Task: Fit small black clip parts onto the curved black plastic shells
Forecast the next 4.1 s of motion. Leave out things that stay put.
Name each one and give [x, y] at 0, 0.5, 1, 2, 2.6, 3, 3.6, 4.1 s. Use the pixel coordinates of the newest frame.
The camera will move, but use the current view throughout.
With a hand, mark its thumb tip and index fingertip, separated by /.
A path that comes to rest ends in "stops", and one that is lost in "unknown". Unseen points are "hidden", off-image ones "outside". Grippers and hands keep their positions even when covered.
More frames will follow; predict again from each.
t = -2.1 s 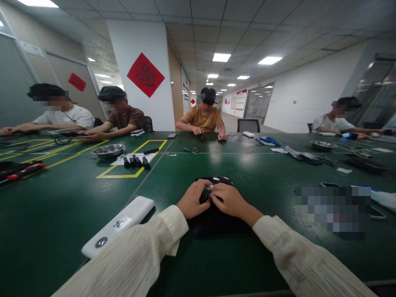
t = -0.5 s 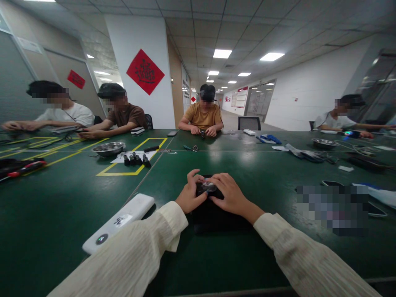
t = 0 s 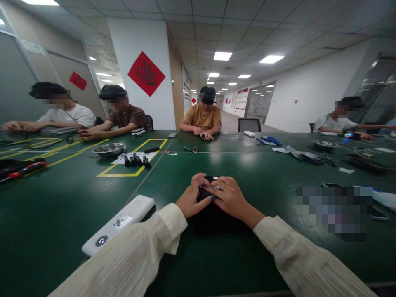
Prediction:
curved black plastic shell: [218, 214] [218, 214] [218, 214] [218, 214] [218, 214] [218, 192] [219, 184] [213, 189]
small black clip mount: [206, 191] [229, 180] [229, 178] [223, 183] [223, 182] [231, 178] hidden hidden
left hand: [209, 197]/[207, 177] [201, 196]/[185, 201] [197, 214]/[189, 214] [192, 213]/[190, 214] [188, 191]/[188, 192] [192, 189]/[190, 189] [201, 184]/[202, 185] [201, 181]/[199, 194]
right hand: [212, 195]/[206, 190] [228, 174]/[234, 165] [228, 179]/[232, 171] [222, 181]/[225, 172] [219, 186]/[219, 170] [237, 172]/[235, 163] [230, 180]/[222, 184] [224, 185]/[216, 186]

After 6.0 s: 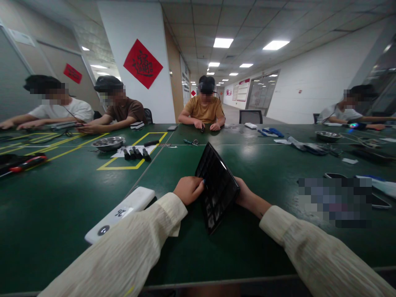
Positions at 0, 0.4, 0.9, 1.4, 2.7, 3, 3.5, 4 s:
left hand: [204, 182]/[199, 192] [204, 181]/[200, 192] [203, 182]/[202, 181] [201, 186]/[199, 189] [203, 194]/[198, 198] [200, 183]/[198, 188] [203, 186]/[201, 189] [204, 185]/[202, 189]

